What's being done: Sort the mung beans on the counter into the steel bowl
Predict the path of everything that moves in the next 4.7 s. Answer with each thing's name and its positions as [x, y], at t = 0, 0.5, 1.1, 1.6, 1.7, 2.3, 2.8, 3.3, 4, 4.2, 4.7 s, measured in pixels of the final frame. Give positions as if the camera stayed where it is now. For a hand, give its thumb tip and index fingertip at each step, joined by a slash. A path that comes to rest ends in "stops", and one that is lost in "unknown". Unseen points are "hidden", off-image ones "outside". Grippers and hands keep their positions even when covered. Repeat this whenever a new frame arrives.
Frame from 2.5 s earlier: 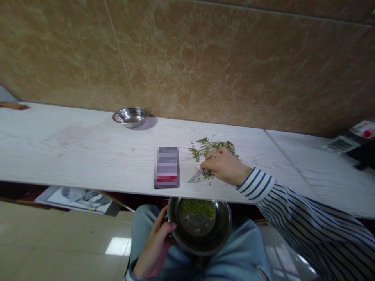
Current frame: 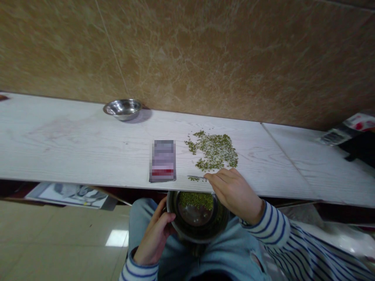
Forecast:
large steel bowl: [198, 215] [200, 214] [204, 216] [205, 215] [206, 215] [206, 216] [207, 216] [204, 217] [193, 214] [193, 215] [190, 215]
small metal knife: [199, 178] [201, 191] [207, 171] [216, 157] [219, 153] [214, 158] [219, 166] [208, 173] [186, 172] [185, 173] [187, 184]
left hand: [174, 212]/[174, 196] [176, 212]/[175, 195] [180, 212]/[178, 196] [182, 210]/[180, 196] [183, 210]/[180, 195] [183, 211]/[181, 196] [183, 211]/[181, 196] [180, 213]/[179, 197] [167, 215]/[166, 196] [166, 215]/[166, 197] [164, 216]/[162, 198]
right hand: [212, 184]/[205, 178] [213, 195]/[206, 189] [218, 177]/[212, 170] [225, 160]/[220, 155] [226, 157]/[221, 151] [226, 163]/[219, 158] [227, 174]/[220, 168] [220, 179]/[213, 173] [198, 174]/[191, 172] [197, 175]/[190, 172] [200, 179]/[193, 181]

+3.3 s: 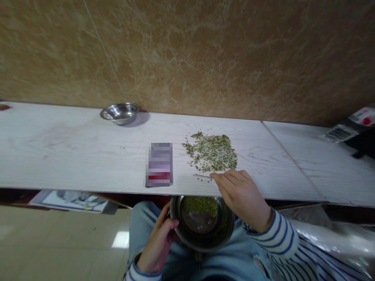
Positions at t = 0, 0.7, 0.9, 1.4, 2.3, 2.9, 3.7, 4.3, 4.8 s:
large steel bowl: [202, 222] [191, 219] [190, 220] [187, 220] [201, 221] [206, 221] [209, 223] [211, 219] [214, 217]
small metal knife: [204, 176] [182, 176] [181, 177] [183, 189] [207, 177] [201, 192] [241, 182] [207, 169] [225, 154]
left hand: [177, 218]/[176, 201] [164, 220]/[163, 201] [163, 220]/[163, 201] [160, 222]/[159, 202] [175, 218]/[176, 200] [183, 219]/[182, 201] [189, 228]/[186, 208] [191, 216]/[187, 198] [192, 210]/[188, 195]
right hand: [218, 183]/[210, 176] [194, 178]/[187, 176] [194, 179]/[186, 176] [197, 183]/[190, 185] [220, 180]/[213, 176] [217, 197]/[207, 192] [256, 192]/[247, 183] [217, 173]/[211, 168] [233, 158]/[228, 153]

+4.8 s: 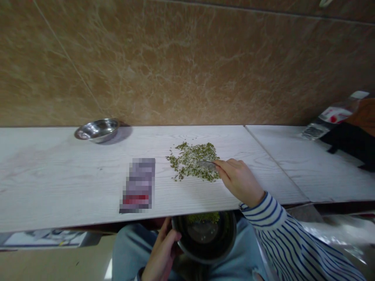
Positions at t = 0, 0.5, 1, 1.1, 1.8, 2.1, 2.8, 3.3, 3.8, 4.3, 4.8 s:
large steel bowl: [204, 235] [205, 237] [206, 237] [206, 237] [209, 239] [211, 238] [211, 238] [210, 238] [210, 238] [210, 239] [213, 240]
small metal knife: [209, 165] [209, 171] [209, 178] [210, 181] [221, 187] [224, 192] [225, 193] [223, 194] [221, 192] [214, 194] [212, 193]
left hand: [179, 232]/[176, 213] [180, 235]/[177, 216] [181, 235]/[177, 215] [182, 235]/[178, 216] [184, 237]/[181, 217] [186, 237]/[182, 216] [186, 238]/[183, 217] stops
right hand: [217, 168]/[212, 163] [219, 176]/[213, 170] [220, 183]/[214, 177] [220, 186]/[213, 180] [234, 194]/[227, 186] [238, 198]/[230, 190] [240, 200]/[231, 191] [238, 199]/[229, 192] [235, 199]/[226, 191] [229, 199]/[221, 193] [226, 198]/[218, 191]

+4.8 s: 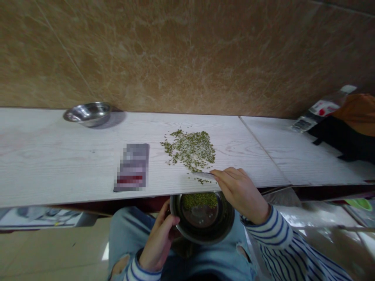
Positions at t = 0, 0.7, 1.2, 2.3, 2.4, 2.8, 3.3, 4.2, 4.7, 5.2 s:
large steel bowl: [202, 216] [196, 215] [203, 215] [194, 224] [191, 221] [196, 222] [201, 222] [199, 218] [197, 218] [201, 218]
small metal knife: [204, 175] [198, 182] [207, 177] [195, 182] [203, 178] [210, 173] [198, 167] [208, 152] [217, 156] [224, 161]
left hand: [178, 216]/[176, 198] [174, 215]/[172, 198] [180, 215]/[178, 197] [169, 233]/[168, 209] [169, 230]/[168, 209] [173, 226]/[173, 206] [177, 224]/[173, 204] [176, 217]/[172, 201] [175, 221]/[170, 203] [179, 220]/[175, 203]
right hand: [216, 179]/[209, 174] [210, 180]/[203, 179] [220, 184]/[213, 178] [208, 188]/[200, 182] [216, 185]/[209, 177] [224, 180]/[217, 173] [209, 171]/[203, 166] [219, 155]/[214, 152] [227, 160]/[222, 155] [233, 166]/[228, 160]

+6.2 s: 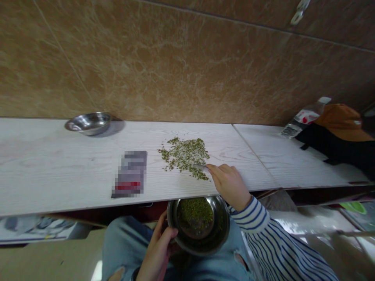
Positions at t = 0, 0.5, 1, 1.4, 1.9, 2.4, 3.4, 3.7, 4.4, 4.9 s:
small metal knife: [202, 166] [208, 179] [206, 176] [207, 180] [212, 186] [210, 183] [207, 171] [208, 173] [210, 183] [206, 186]
right hand: [212, 172]/[206, 167] [217, 184]/[209, 178] [216, 182]/[208, 176] [219, 185]/[211, 179] [224, 190]/[216, 184] [221, 187]/[213, 181] [217, 174]/[211, 170] [218, 174]/[211, 169] [222, 187]/[215, 181] [220, 189]/[212, 183]

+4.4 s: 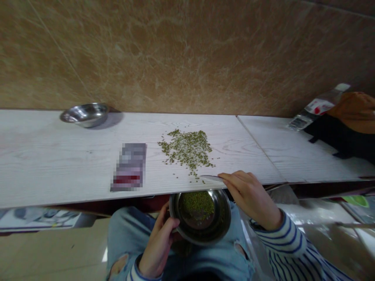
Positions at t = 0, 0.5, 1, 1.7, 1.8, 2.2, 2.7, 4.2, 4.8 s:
large steel bowl: [200, 215] [199, 216] [198, 215] [197, 215] [197, 215] [197, 215] [195, 215] [193, 215] [185, 217]
small metal knife: [212, 177] [208, 180] [210, 175] [208, 178] [206, 178] [207, 173] [203, 176] [197, 172] [181, 173]
left hand: [178, 217]/[175, 200] [176, 217]/[174, 200] [175, 217]/[172, 201] [175, 218]/[173, 201] [175, 217]/[173, 201] [174, 218]/[172, 201] [172, 218]/[170, 201] [171, 217]/[170, 200] [161, 219]/[160, 201]
right hand: [225, 181]/[217, 175] [222, 183]/[214, 177] [222, 179]/[215, 173] [219, 181]/[212, 176] [220, 182]/[211, 177] [219, 177]/[212, 171] [215, 180]/[208, 173] [208, 174]/[201, 169] [193, 172]/[185, 170]

